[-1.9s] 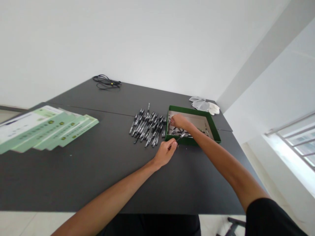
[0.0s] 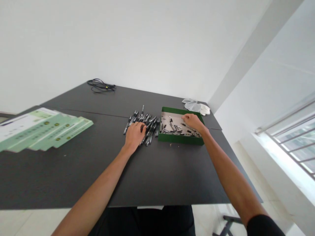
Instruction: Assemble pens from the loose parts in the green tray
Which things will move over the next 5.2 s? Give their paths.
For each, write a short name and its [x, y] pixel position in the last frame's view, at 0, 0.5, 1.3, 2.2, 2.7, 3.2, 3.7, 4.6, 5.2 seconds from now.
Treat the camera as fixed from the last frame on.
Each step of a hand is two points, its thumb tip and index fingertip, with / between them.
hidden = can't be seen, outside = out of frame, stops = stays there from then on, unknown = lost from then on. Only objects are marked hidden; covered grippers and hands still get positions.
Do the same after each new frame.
small silver pen tip: hidden hidden hidden hidden hidden hidden hidden [177, 130] [172, 139]
left hand: [146, 126]/[146, 127] [152, 128]/[154, 123] [167, 139]/[169, 145] [167, 139]/[171, 136] [168, 140]/[171, 138] [171, 142]/[174, 140] [166, 137]/[169, 140] [169, 139]/[170, 142] [170, 142]/[173, 138]
right hand: [183, 117]/[182, 119] [172, 120]/[175, 121] [175, 128]/[177, 128] [188, 126]/[189, 128] [187, 127]/[187, 129] [182, 130]/[183, 132] [172, 120]/[170, 120] [176, 131]/[177, 129] [171, 140]/[171, 139]

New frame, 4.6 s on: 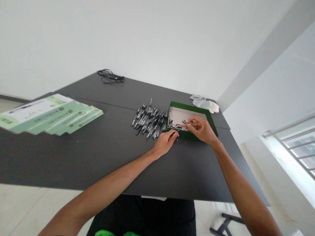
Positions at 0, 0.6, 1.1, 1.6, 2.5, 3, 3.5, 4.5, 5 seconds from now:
small silver pen tip: [187, 125] [181, 134] [180, 134] [181, 135] [182, 134] [183, 136] [183, 135] hidden hidden
left hand: [177, 134]/[178, 137] [179, 137]/[181, 134] [179, 138]/[182, 132] [179, 138]/[182, 133] [179, 138]/[182, 133] [179, 139]/[182, 136] [180, 139]/[182, 136] [180, 139]/[181, 135] [178, 141]/[180, 137]
right hand: [186, 126]/[186, 124] [181, 134]/[180, 134] [181, 134]/[183, 136] [182, 134]/[184, 137] [182, 131]/[189, 143] [203, 123]/[202, 122] [199, 130]/[201, 127] [186, 136]/[184, 135] [181, 138]/[178, 137]

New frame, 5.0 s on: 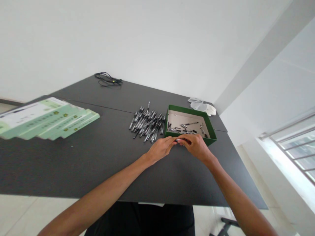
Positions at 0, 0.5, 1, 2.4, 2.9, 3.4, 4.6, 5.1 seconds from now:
black and clear pen barrel: [174, 141] [148, 118] hidden hidden hidden hidden hidden hidden
black and clear pen barrel: hidden [189, 124] [184, 127] [179, 143] stops
left hand: [176, 144]/[178, 140] [149, 126]/[155, 114] [176, 139]/[179, 128] [177, 140]/[175, 152] [179, 144]/[175, 152] stops
right hand: [179, 141]/[176, 140] [197, 126]/[195, 125] [190, 127]/[189, 127] [172, 122]/[169, 123] [169, 124]/[170, 122] stops

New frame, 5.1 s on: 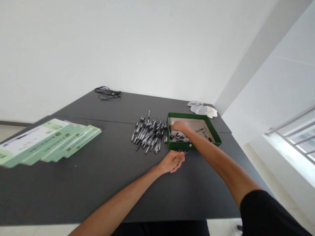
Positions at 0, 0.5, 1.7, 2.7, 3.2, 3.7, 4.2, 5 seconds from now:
black and clear pen barrel: [184, 154] [184, 154] [179, 147] [179, 147] [176, 149] [175, 149] [176, 148] [180, 148]
small silver pen tip: hidden hidden hidden hidden hidden hidden [189, 137] [188, 145]
left hand: [185, 152]/[181, 164] [185, 152]/[181, 164] [181, 149]/[184, 146] [183, 150]/[185, 146] [182, 149]/[184, 148] [181, 148]/[184, 148] [180, 148]/[183, 144] [182, 151]/[185, 146]

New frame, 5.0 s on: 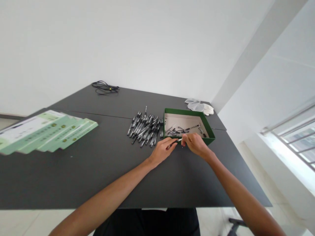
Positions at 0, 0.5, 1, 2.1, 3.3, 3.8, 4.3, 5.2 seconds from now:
black and clear pen barrel: [174, 142] [170, 141] [169, 139] [173, 140] [171, 142] [145, 121] hidden hidden
small silver pen tip: [181, 139] [175, 136] [174, 134] [177, 137] hidden hidden hidden hidden
black and clear pen barrel: hidden hidden hidden hidden hidden hidden [171, 132] [172, 141]
left hand: [176, 145]/[179, 140] [173, 141]/[176, 142] [172, 140]/[175, 138] [174, 142]/[178, 143] [173, 144]/[176, 139] [149, 128]/[151, 117] [161, 137]/[170, 132] [174, 142]/[172, 153]
right hand: [182, 137]/[181, 144] [177, 145]/[175, 138] [176, 147]/[178, 148] unknown

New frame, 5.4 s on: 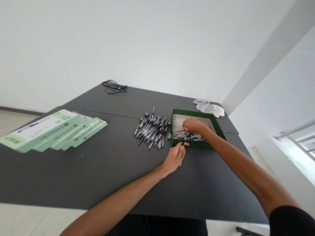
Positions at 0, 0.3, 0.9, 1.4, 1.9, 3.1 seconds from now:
thin pen refill: hidden [203, 119] [197, 133] [187, 139] hidden hidden
right hand: [185, 128]/[185, 129] [196, 123]/[194, 124] [197, 134]/[195, 135] [185, 136]/[180, 128] [173, 122]/[175, 120] [188, 142]/[186, 141]

